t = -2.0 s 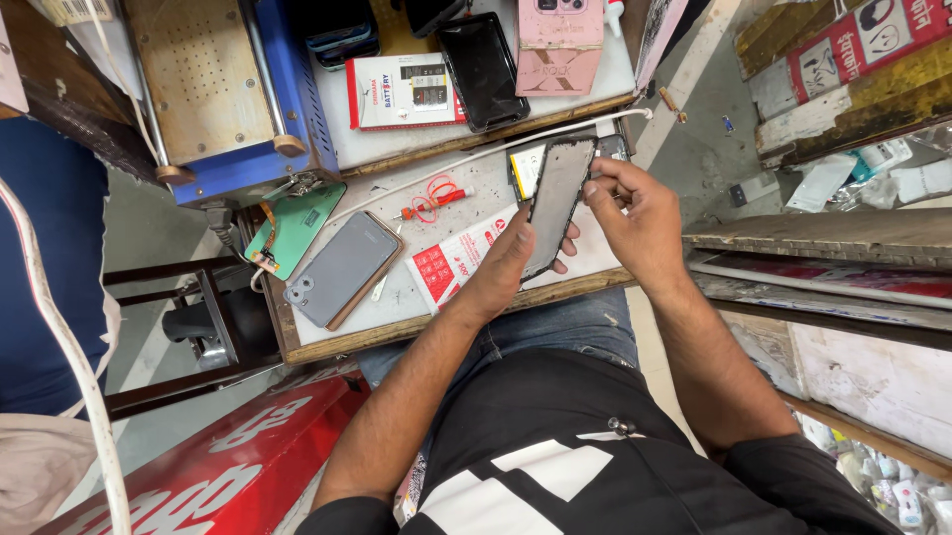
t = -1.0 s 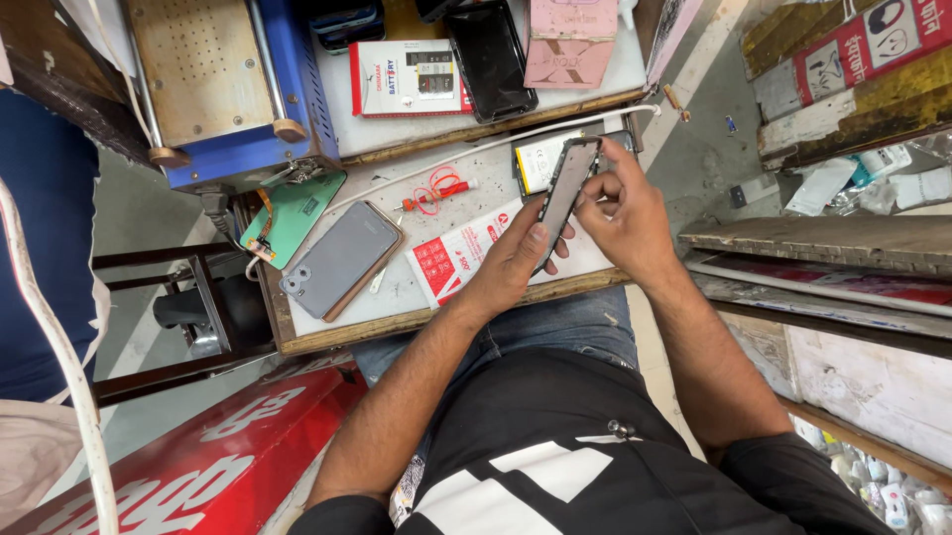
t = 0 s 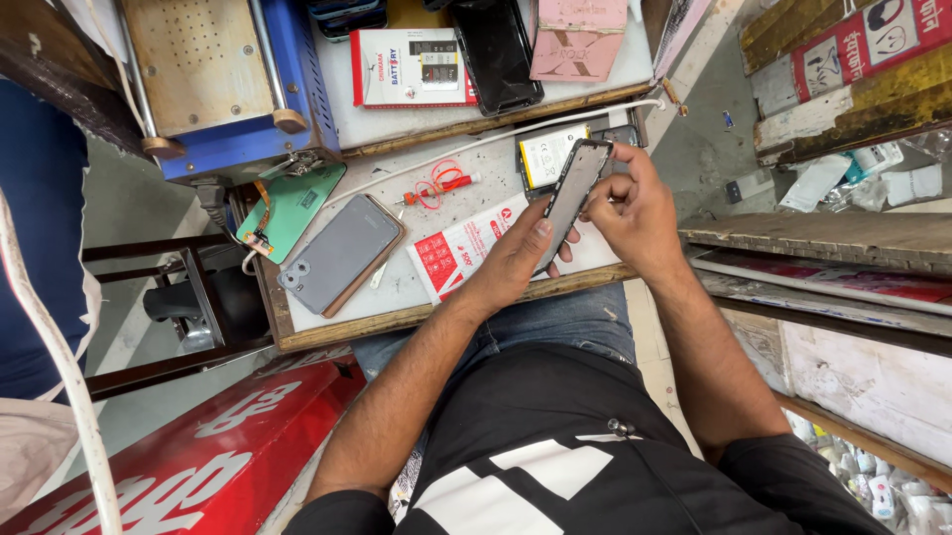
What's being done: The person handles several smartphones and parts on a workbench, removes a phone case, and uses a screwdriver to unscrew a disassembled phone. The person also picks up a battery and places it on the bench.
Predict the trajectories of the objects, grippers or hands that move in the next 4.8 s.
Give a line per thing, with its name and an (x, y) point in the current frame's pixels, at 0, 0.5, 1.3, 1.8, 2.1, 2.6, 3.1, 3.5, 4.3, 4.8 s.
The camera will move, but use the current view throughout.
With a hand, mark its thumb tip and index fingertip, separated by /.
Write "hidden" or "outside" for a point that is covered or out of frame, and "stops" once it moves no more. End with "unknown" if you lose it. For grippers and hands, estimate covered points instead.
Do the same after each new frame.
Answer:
right hand: (594, 197)/(604, 150) (595, 196)/(599, 151) (617, 165)/(605, 157) (621, 168)/(606, 158) (616, 186)/(607, 158) (624, 160)/(605, 155) (616, 170)/(602, 151) (609, 177)/(600, 148) (600, 189)/(604, 187) (604, 194)/(609, 190)

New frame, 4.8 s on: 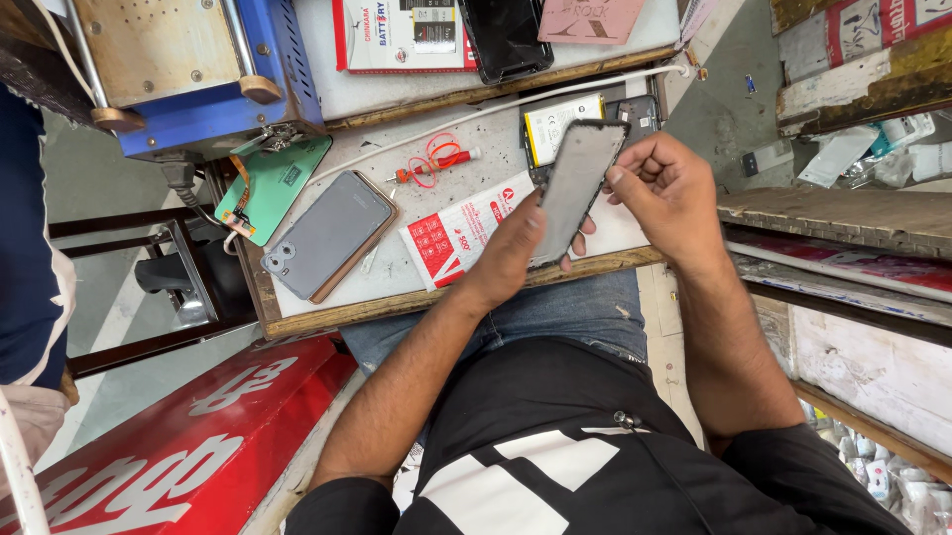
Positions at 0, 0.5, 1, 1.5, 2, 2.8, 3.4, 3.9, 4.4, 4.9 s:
disassembled phone frame with silver plate: (576, 190) (577, 216) (595, 226) (598, 231) (620, 216) (611, 170) (612, 182) (570, 226) (557, 237) (560, 229)
white and orange phone battery: hidden hidden hidden hidden hidden hidden (595, 214) (558, 259) (546, 272) (556, 272)
left hand: (533, 210)/(585, 192) (520, 205)/(597, 231) (535, 207)/(613, 240) (538, 215)/(616, 243) (539, 212)/(578, 208) (545, 193)/(572, 171) (587, 272)/(592, 209) (553, 200)/(553, 158) (544, 203)/(550, 173) (559, 232)/(569, 213)
right hand: (615, 172)/(620, 167) (631, 205)/(629, 141) (660, 226)/(611, 120) (652, 229)/(582, 135) (673, 214)/(608, 120) (675, 147)/(681, 73) (687, 122)/(631, 89) (628, 156)/(569, 137) (623, 157)/(548, 150) (620, 155)/(548, 150)

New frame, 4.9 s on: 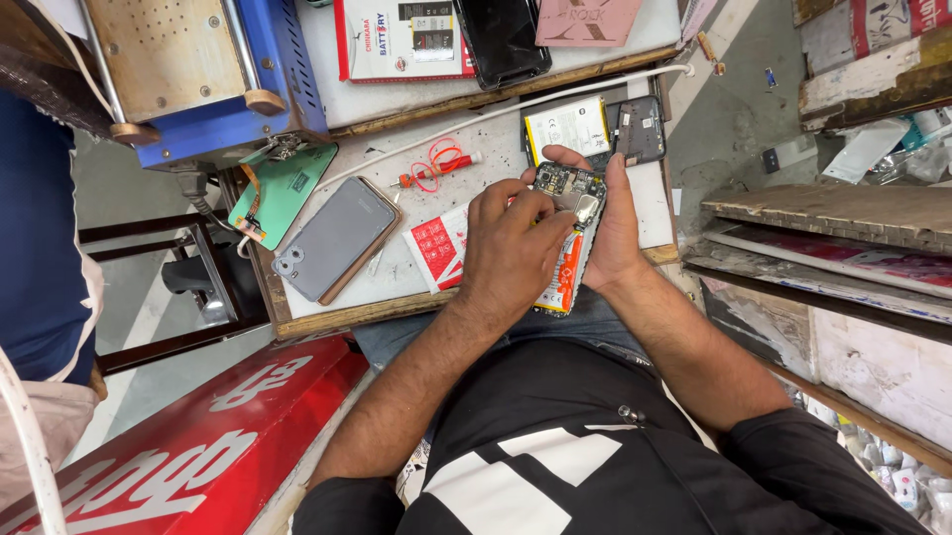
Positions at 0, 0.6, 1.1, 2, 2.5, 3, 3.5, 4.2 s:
disassembled phone frame with silver plate: (565, 230) (597, 216) (670, 205) (583, 283) (573, 300) (575, 297) (576, 296) (605, 128)
white and orange phone battery: (561, 273) (574, 249) (563, 136) (566, 115) stops
left hand: (562, 234)/(572, 216) (566, 256)/(547, 221) (543, 154)/(533, 137) (562, 265)/(554, 211) (548, 285)/(530, 237) (539, 261)/(534, 231) (543, 262)/(539, 229) (476, 251)/(474, 230)
right hand: (625, 156)/(552, 152) (605, 183)/(597, 138) (764, 140)/(714, 110) (622, 180)/(552, 172) (592, 224)/(541, 211) (598, 226)/(538, 214) (602, 226)/(545, 217) (661, 131)/(653, 102)

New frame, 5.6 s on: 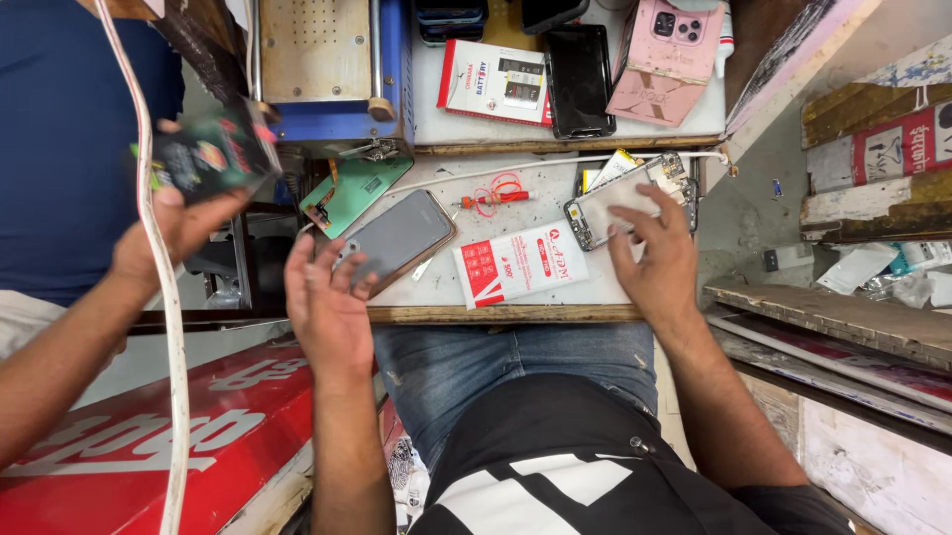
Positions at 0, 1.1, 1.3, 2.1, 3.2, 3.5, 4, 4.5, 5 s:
backless smartphone with yellow-edged battery: (208, 155) (532, 343) (541, 340) (520, 270) (514, 267) (514, 265) (502, 269) stops
left hand: (319, 269)/(319, 239) (492, 376)/(475, 376) (496, 370)/(480, 356) (512, 291)/(514, 258) (508, 310)/(504, 244) (507, 308)/(503, 238) (491, 306)/(491, 239) stops
right hand: (613, 231)/(614, 208) (601, 247)/(526, 270) (579, 283)/(508, 321) (535, 322)/(537, 254) (571, 287)/(570, 253) (567, 284)/(566, 243) (554, 286)/(545, 227) (557, 278)/(544, 226) (554, 265)/(543, 224)

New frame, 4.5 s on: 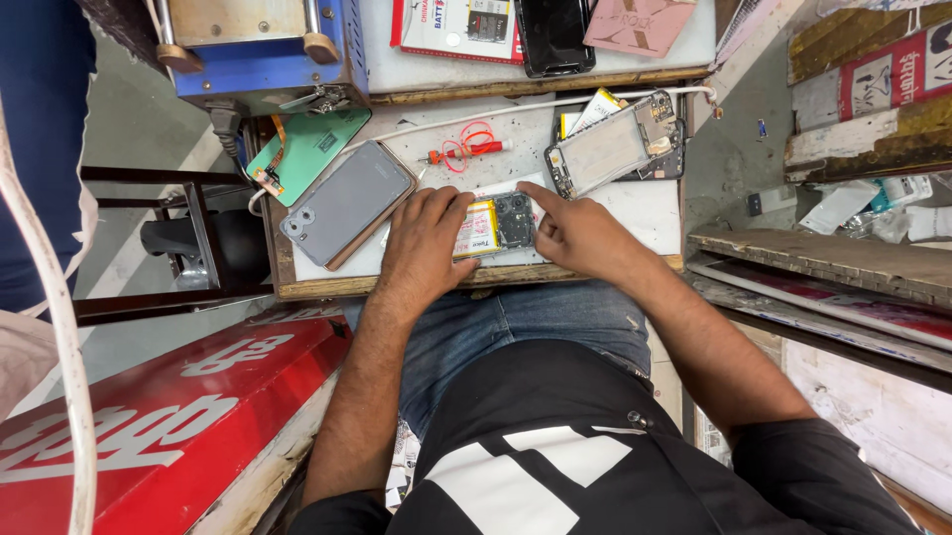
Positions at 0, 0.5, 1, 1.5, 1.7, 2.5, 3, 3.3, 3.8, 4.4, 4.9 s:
right hand: (538, 237)/(523, 182) (535, 223)/(521, 179) (539, 228)/(523, 186) (542, 229)/(525, 188) (537, 217)/(524, 187) (532, 213)/(521, 189) (536, 211)/(523, 188) (539, 222)/(526, 191) (540, 217)/(529, 192) stops

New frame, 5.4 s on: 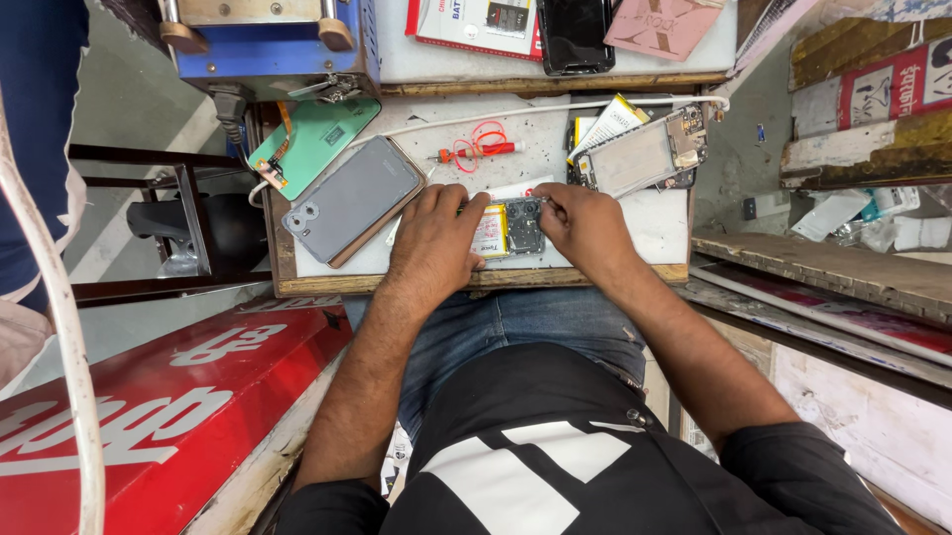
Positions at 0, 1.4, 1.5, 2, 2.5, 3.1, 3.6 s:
left hand: (481, 266)/(483, 197) (482, 268)/(485, 198) (482, 268)/(485, 198) (484, 266)/(486, 197) (482, 265)/(485, 197) (480, 264)/(483, 194) (473, 259)/(468, 222)
right hand: (546, 211)/(541, 192) (548, 209)/(543, 191) (546, 206)/(542, 190) (549, 206)/(544, 191) (545, 204)/(542, 192) (532, 212)/(545, 201) (539, 264)/(549, 267)

